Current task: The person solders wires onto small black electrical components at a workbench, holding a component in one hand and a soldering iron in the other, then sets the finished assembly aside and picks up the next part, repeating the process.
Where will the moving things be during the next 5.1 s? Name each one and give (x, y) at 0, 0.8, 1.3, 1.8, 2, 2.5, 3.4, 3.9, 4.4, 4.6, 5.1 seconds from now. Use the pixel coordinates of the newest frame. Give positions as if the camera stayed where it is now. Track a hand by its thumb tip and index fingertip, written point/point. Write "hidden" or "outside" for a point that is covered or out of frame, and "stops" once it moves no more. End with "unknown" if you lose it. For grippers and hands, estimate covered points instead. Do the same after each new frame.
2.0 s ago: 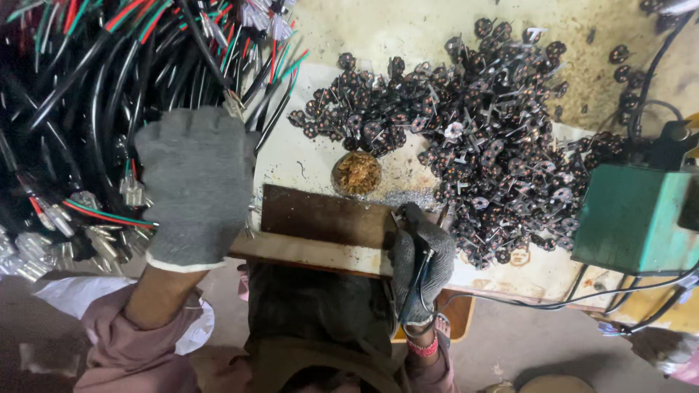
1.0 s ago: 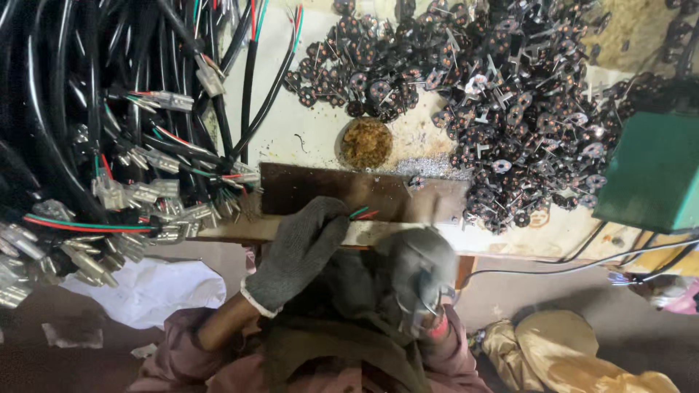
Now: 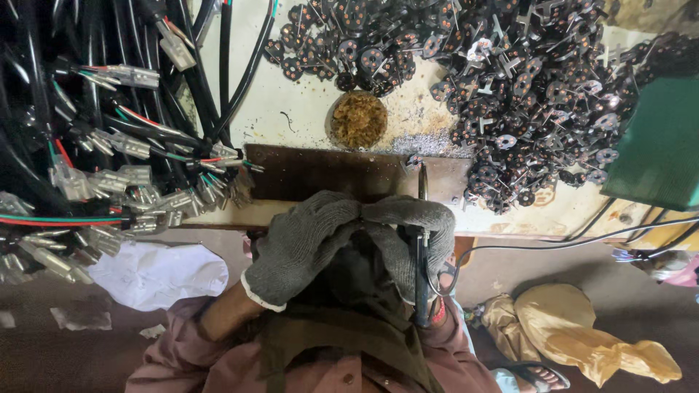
soldering iron with blue handle: (422, 246) (425, 246) (424, 246) (430, 247) (431, 244) (419, 257) (443, 224) (403, 222) (395, 225) (412, 227) (410, 249)
black cable with red and green wires: (360, 217) (363, 216) (361, 213) (359, 219) (367, 219) (355, 241) (338, 156) (347, 187) (350, 188) (351, 187) (246, 244)
small round black component with metal tab: (413, 160) (413, 160) (413, 160) (413, 160) (413, 160) (413, 160) (411, 166) (368, 185) (358, 182) (360, 179) (363, 178)
left hand: (353, 231)/(354, 212) (352, 236)/(352, 217) (346, 218)/(346, 205) (351, 219)/(349, 197) (357, 235)/(355, 217) (350, 233)/(353, 231) (336, 165)/(326, 160) (339, 191)/(333, 183) (345, 196)/(341, 184) (347, 196)/(345, 183) (355, 199)/(351, 191)
right hand: (433, 285)/(408, 221) (451, 279)/(422, 212) (376, 252)/(395, 216) (372, 228)/(400, 208) (374, 225)/(398, 209) (417, 227)/(407, 209) (399, 195)/(444, 187) (368, 200)/(387, 182) (363, 196)/(384, 187) (376, 214)/(387, 206) (402, 242)/(407, 224)

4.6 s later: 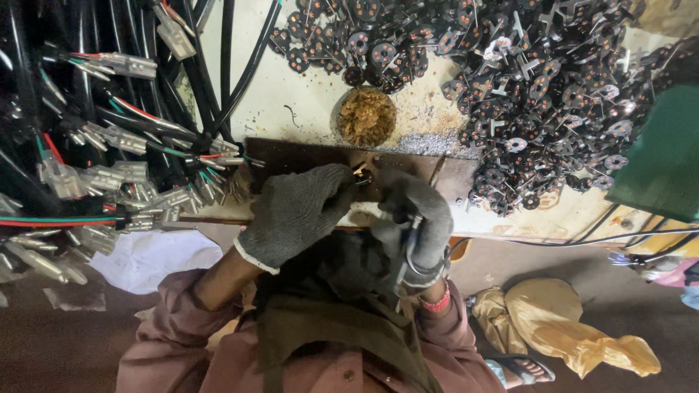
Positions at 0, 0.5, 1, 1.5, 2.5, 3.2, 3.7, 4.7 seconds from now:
soldering iron with blue handle: (414, 227) (408, 244) (402, 250) (407, 245) (405, 246) (400, 245) (397, 248) (413, 260)
black cable with red and green wires: (354, 183) (244, 238) (253, 234) (252, 235) (250, 235) (248, 236) (247, 236) (320, 178)
small round black component with metal tab: (363, 175) (366, 174) (366, 175) (367, 176) (367, 174) (367, 173) (365, 175) (331, 167)
left hand: (350, 193)/(347, 179) (357, 196)/(353, 187) (360, 194)/(353, 187) (363, 201)/(356, 189) (363, 195)/(358, 187) (362, 194)/(355, 190) (360, 198)/(355, 189) (331, 189)/(323, 170)
right hand: (378, 212)/(389, 204) (401, 237)/(406, 219) (388, 235)/(393, 222) (387, 231)/(392, 219) (387, 226)/(393, 218) (375, 226)/(389, 217) (377, 234)/(383, 224) (385, 253)/(394, 224)

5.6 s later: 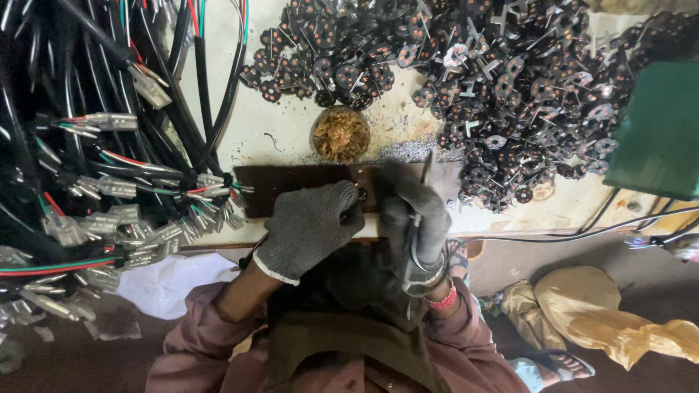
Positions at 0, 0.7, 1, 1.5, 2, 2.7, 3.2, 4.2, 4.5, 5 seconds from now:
soldering iron with blue handle: (415, 231) (412, 251) (418, 239) (422, 236) (424, 232) (437, 230) (396, 239) (397, 236) (426, 249) (397, 257)
black cable with red and green wires: (352, 207) (351, 190) (356, 215) (355, 216) (363, 210) (314, 146) (359, 218) (354, 199) (354, 198) hidden
small round black component with metal tab: (359, 194) (358, 180) (347, 187) (346, 183) (356, 185) (290, 120) (316, 148) (357, 192) stops
left hand: (359, 212)/(348, 206) (356, 195)/(343, 192) (348, 226)/(349, 213) (350, 223)/(348, 209) (357, 220)/(356, 211) (319, 155)/(305, 140) (345, 229)/(348, 211) (350, 200)/(343, 194) (353, 197)/(342, 193) (355, 205)/(345, 198)
right hand: (389, 206)/(392, 193) (365, 229)/(384, 221) (364, 227)/(384, 205) (379, 229)/(405, 196) (379, 209)/(404, 186) (400, 206)/(431, 196) (359, 215)/(372, 196) (359, 208)/(367, 186) (380, 230)/(385, 205) (380, 240)/(383, 235)

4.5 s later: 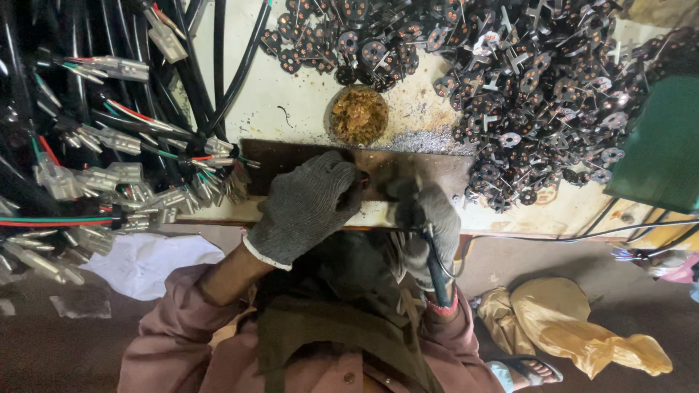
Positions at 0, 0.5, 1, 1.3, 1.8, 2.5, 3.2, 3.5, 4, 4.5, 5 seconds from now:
soldering iron with blue handle: (428, 242) (396, 249) (405, 245) (405, 243) (401, 245) (401, 246) (398, 251) (422, 244) (460, 209) (455, 217) (396, 228)
small round black component with metal tab: (364, 179) (365, 181) (363, 179) (364, 178) (366, 179) (364, 179) (367, 190) (365, 180) (342, 173) stops
left hand: (358, 184)/(347, 179) (360, 193)/(351, 184) (360, 196)/(351, 189) (360, 192)/(350, 186) (363, 196)/(352, 188) (363, 197)/(351, 190) (358, 196)/(348, 192) (360, 192)/(349, 189) (333, 179)/(327, 179) stops
right hand: (383, 220)/(390, 195) (379, 231)/(384, 226) (378, 229)/(385, 224) (376, 227)/(384, 222) (379, 227)/(388, 220) (375, 233)/(387, 222) (377, 236)/(383, 222) (405, 223)/(415, 210) (447, 156)/(462, 154) (424, 190)/(436, 171) (388, 199)/(386, 179)

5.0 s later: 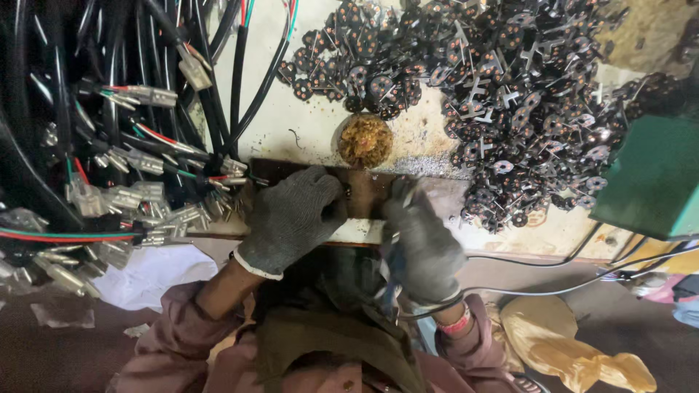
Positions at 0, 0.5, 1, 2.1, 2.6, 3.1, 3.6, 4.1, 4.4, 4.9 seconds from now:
soldering iron with blue handle: (395, 246) (454, 278) (406, 234) (439, 229) (414, 277) (457, 285) (419, 253) (407, 259) (425, 258) (408, 242)
black cable with red and green wires: (262, 92) (262, 92) (262, 92) (184, 63) (358, 179) (356, 213) (369, 228) (362, 224) (370, 238) (334, 176)
small round black component with metal tab: (345, 191) (376, 206) hidden hidden hidden hidden hidden hidden hidden hidden
small round black component with metal tab: (410, 181) (402, 176) (402, 176) (402, 176) (402, 176) (402, 176) (402, 176) (402, 176) (402, 176) (388, 194)
left hand: (339, 198)/(331, 198) (371, 221)/(363, 213) (366, 234)/(361, 210) (211, 145)/(201, 132) (372, 230)/(381, 221) (348, 224)/(343, 215) (354, 246)/(357, 225) (351, 236)/(357, 225) (360, 250)/(361, 234) (330, 188)/(322, 171)
right hand: (388, 218)/(387, 199) (420, 239)/(420, 244) (377, 210)/(391, 207) (417, 205)/(425, 195) (417, 268)/(432, 239) (457, 257)/(451, 245) (375, 233)/(408, 213) (362, 247)/(383, 226) (378, 240)/(401, 226) (382, 210)/(402, 208)

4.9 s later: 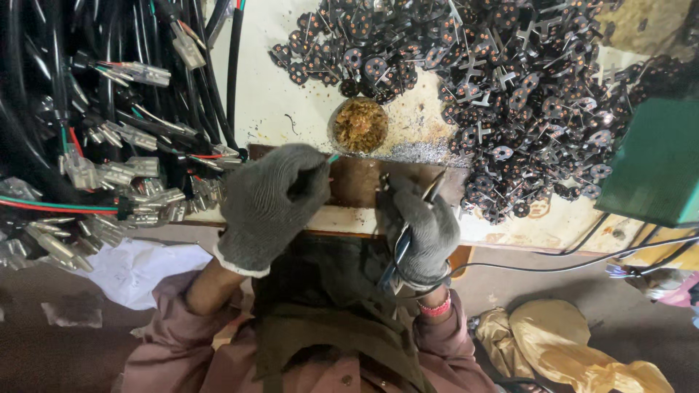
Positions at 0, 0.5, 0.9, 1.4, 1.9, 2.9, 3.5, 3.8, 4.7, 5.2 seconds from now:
soldering iron with blue handle: (406, 231) (406, 233) (415, 250) (409, 252) (405, 253) (398, 254) (408, 247) (403, 250) (470, 259) (406, 221)
black cable with red and green wires: (330, 162) (340, 190) (245, 231) (244, 230) (246, 230) (244, 228) (244, 227) (244, 226) (238, 226) (238, 227)
small round black component with metal tab: (386, 182) (369, 190) (364, 180) (364, 181) (366, 181) (367, 183) (365, 182) (364, 181) (365, 195) hidden
left hand: (327, 174)/(318, 156) (333, 194)/(332, 186) (356, 200)/(350, 193) (355, 201)/(349, 194) (362, 209)/(358, 193) (362, 202)/(356, 191) (360, 202)/(356, 192) (362, 204)/(354, 193) (358, 206)/(350, 203) (359, 209)/(345, 210)
right hand: (381, 200)/(400, 197) (371, 201)/(391, 195) (402, 244)/(403, 228) (387, 243)/(393, 227) (406, 232)/(398, 233) (380, 250)/(390, 237) (385, 236)/(388, 224) (383, 238)/(389, 226) (447, 242)/(429, 226) (377, 203)/(396, 194)

